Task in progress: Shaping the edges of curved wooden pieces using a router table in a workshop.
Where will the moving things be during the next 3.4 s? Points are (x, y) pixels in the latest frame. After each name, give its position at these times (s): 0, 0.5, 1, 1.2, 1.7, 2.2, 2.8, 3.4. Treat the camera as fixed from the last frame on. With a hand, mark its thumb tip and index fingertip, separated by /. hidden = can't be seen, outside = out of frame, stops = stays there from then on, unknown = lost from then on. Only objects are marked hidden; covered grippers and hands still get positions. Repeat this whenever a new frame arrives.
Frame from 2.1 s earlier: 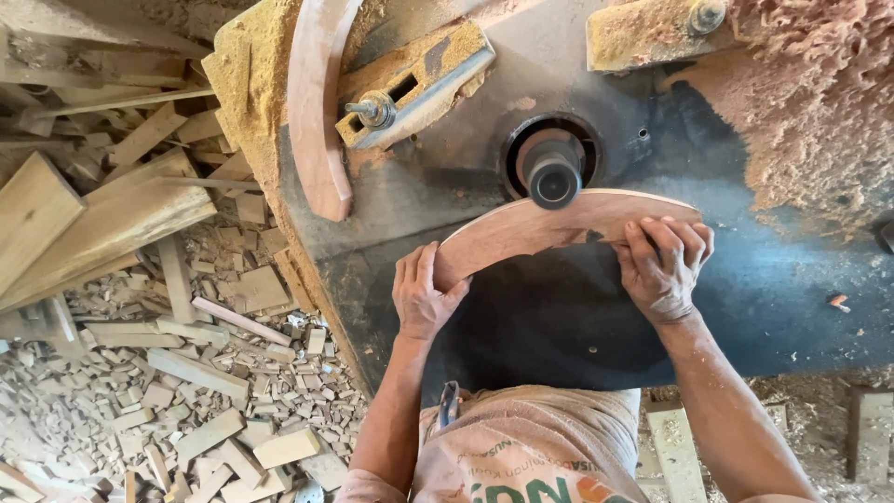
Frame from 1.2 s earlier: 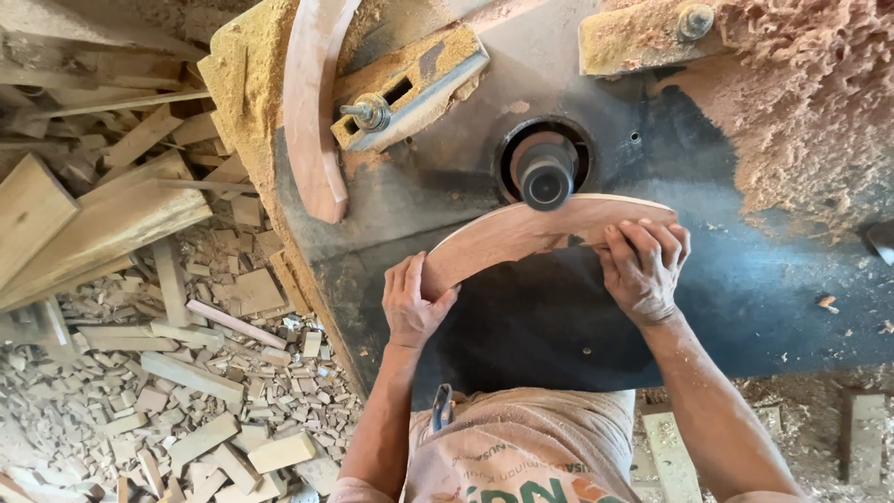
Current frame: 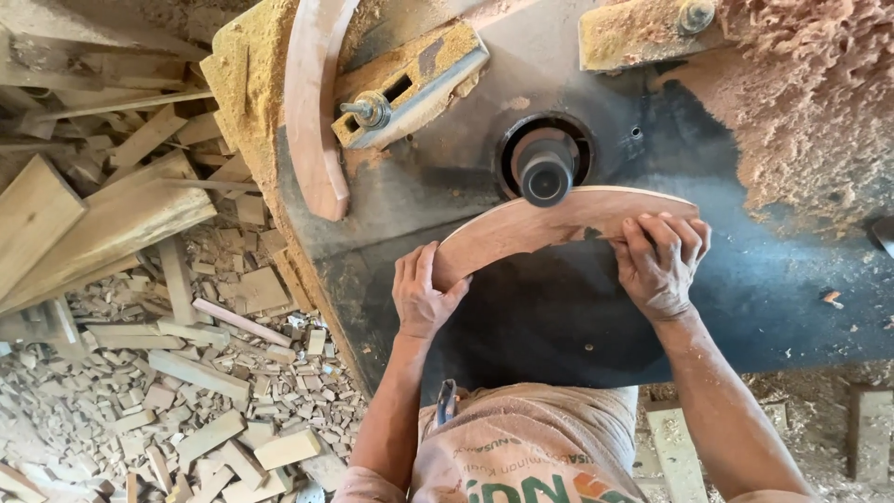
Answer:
curved wooden piece with a rough inner edge: (556, 219) (547, 222) (535, 225) (531, 226) (520, 227) (509, 229) (493, 232) (473, 239)
left hand: (463, 280)/(435, 245) (459, 284)/(430, 251) (457, 286)/(424, 257) (456, 287)/(421, 258) (452, 289)/(415, 264) (447, 292)/(409, 270) (438, 300)/(399, 281) (429, 311)/(388, 291)
right hand: (616, 234)/(624, 222) (610, 236)/(614, 222) (601, 237)/(604, 220) (596, 237)/(600, 220) (584, 238)/(587, 221) (573, 234)/(576, 221) (558, 234)/(555, 224) (530, 238)/(529, 227)

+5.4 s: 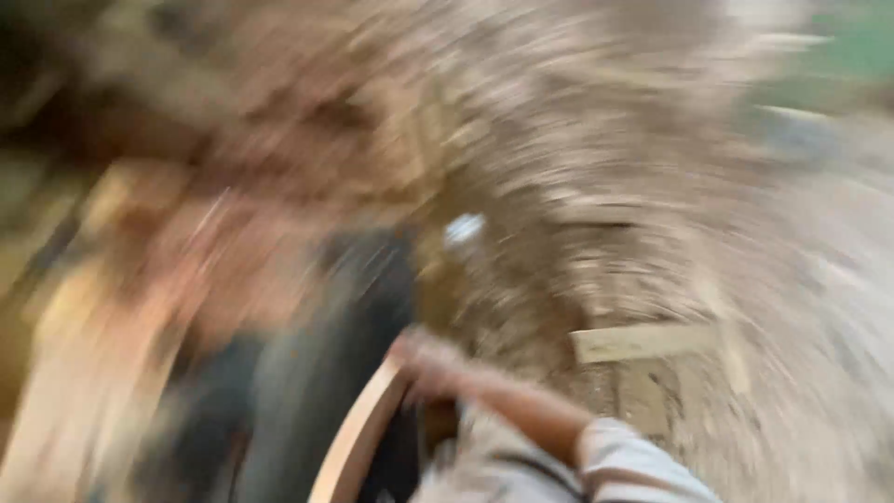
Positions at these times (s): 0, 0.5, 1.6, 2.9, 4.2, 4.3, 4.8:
curved wooden piece with a rough inner edge: (355, 440) (441, 312) (434, 302) (434, 302) (438, 299) (436, 299) (446, 306)
left hand: (361, 437)/(352, 430) (368, 338)/(346, 314) (529, 341)/(499, 337) (495, 355)/(479, 348) (432, 302)/(400, 323) (427, 292)/(389, 322) (438, 296)/(398, 331)
right hand: (398, 370)/(398, 363) (516, 350)/(519, 316) (620, 279)/(620, 252) (662, 266)/(685, 233) unknown

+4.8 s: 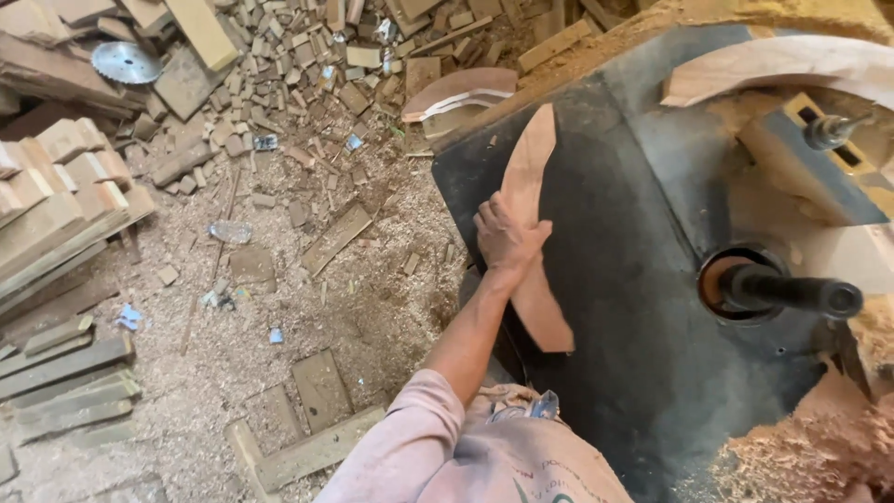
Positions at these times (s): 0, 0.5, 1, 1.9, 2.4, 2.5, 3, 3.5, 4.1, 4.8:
curved wooden piece with a rough inner edge: (522, 235) (539, 299) (578, 322) (628, 329) (659, 307) (664, 302) (686, 278) (687, 269) (681, 260) (675, 249)
left hand: (547, 228)/(497, 195) (543, 321)/(587, 307) (518, 312)/(546, 262) (592, 307)/(599, 248) (625, 285)/(632, 227) (628, 279)/(636, 222) (664, 253)/(665, 196) (652, 241)/(671, 186) (649, 236)/(665, 180) (639, 224)/(653, 169)
right hand: (740, 402)/(784, 408) (644, 440)/(712, 446) (632, 434)/(663, 427) (658, 438)/(685, 440) (700, 404)/(716, 400) (709, 397)/(723, 393) (746, 366)/(756, 363) (749, 357)/(761, 353) (752, 349)/(763, 345) (753, 327)/(760, 324)

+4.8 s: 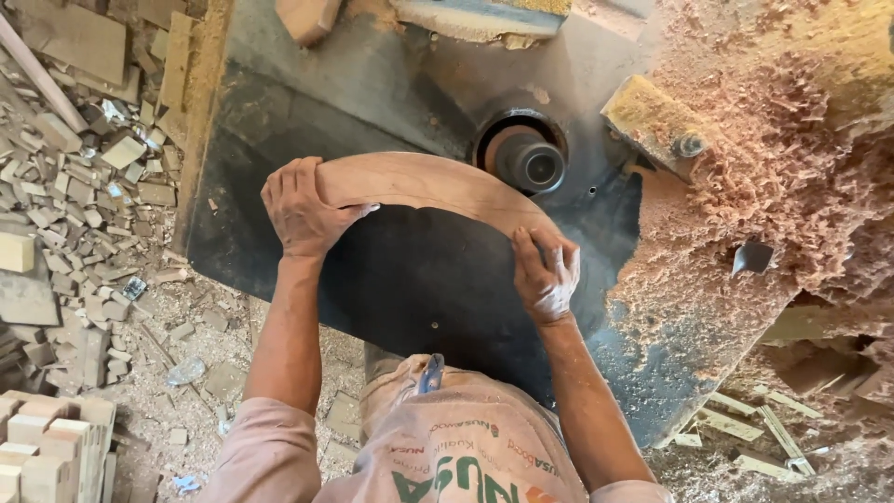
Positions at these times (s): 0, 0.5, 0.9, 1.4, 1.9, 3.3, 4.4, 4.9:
curved wooden piece with a rough inner edge: (439, 183) (429, 184) (441, 241) (448, 342) (440, 346) (450, 208) (444, 187) (440, 183)
left hand: (368, 209)/(321, 164) (365, 208)/(312, 169) (386, 258)/(331, 223) (426, 378)/(412, 330) (399, 371)/(372, 293) (397, 231)/(353, 185) (383, 211)/(338, 167) (376, 211)/(330, 167)
right hand: (517, 236)/(517, 231) (510, 238)/(509, 230) (522, 295)/(563, 258) (549, 336)/(535, 319) (543, 337)/(534, 324) (522, 257)/(524, 252) (515, 231)/(515, 225) (508, 226)/(507, 220)

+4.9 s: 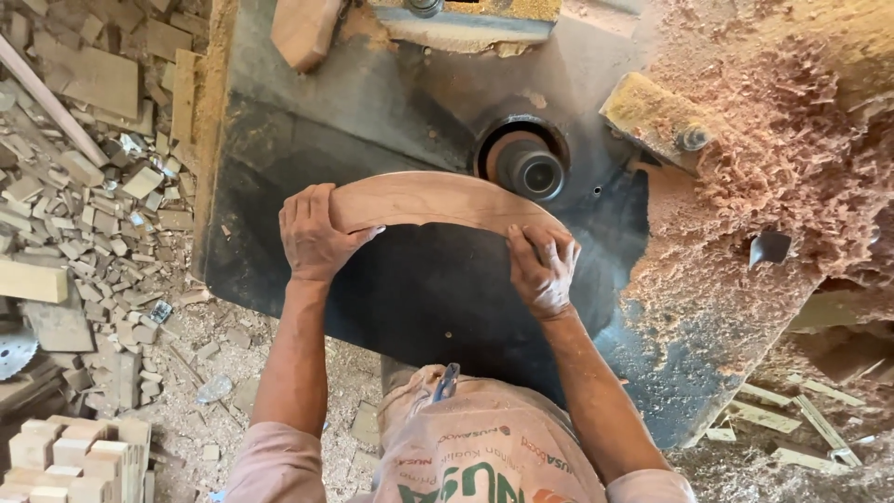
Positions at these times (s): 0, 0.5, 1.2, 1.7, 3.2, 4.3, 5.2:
curved wooden piece with a rough inner edge: (440, 198) (432, 196) (426, 195) (422, 193) (398, 192) (324, 278) (502, 325)
left hand: (379, 230)/(331, 190) (374, 228)/(323, 191) (370, 227)/(316, 191) (367, 228)/(314, 194) (347, 238)/(291, 212) (432, 399)/(408, 370) (427, 247)/(398, 215)
right hand: (510, 236)/(508, 230) (502, 231)/(499, 225) (498, 227)/(495, 222) (497, 224)/(491, 219) (476, 216)/(468, 209) (372, 379)/(383, 313) (595, 371)/(605, 329)

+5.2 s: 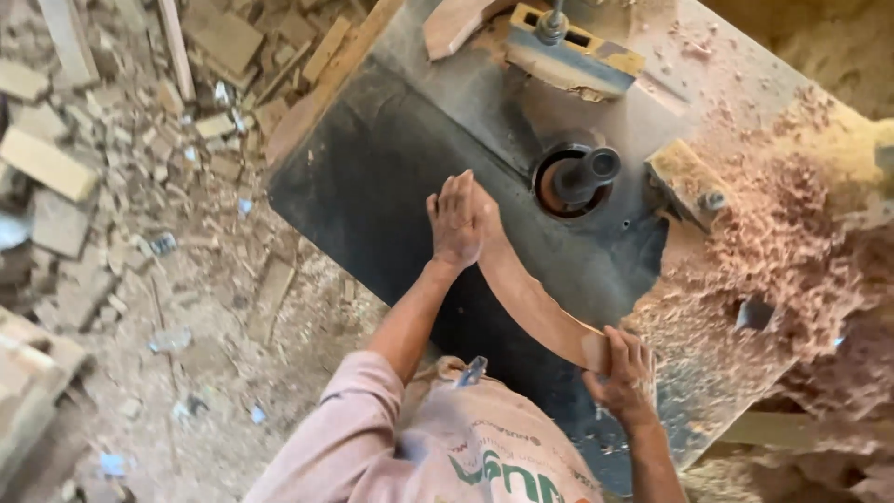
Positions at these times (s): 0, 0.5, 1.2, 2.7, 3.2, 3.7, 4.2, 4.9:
curved wooden piece with a rough inner edge: (521, 296) (561, 267) (571, 242) (562, 222) (557, 215) (553, 211) (549, 204) (543, 216)
left hand: (485, 205)/(470, 174) (526, 173)/(509, 142) (536, 150)/(518, 117) (526, 129)/(506, 98) (522, 122)/(502, 90) (518, 117)/(499, 85) (514, 110)/(496, 80) (509, 121)/(493, 90)
right hand: (586, 370)/(607, 329) (604, 341)/(647, 306) (614, 311)/(658, 281) (607, 290)/(649, 257) (602, 280)/(643, 248) (597, 278)/(640, 245) (590, 270)/(634, 238) (585, 280)/(629, 248)

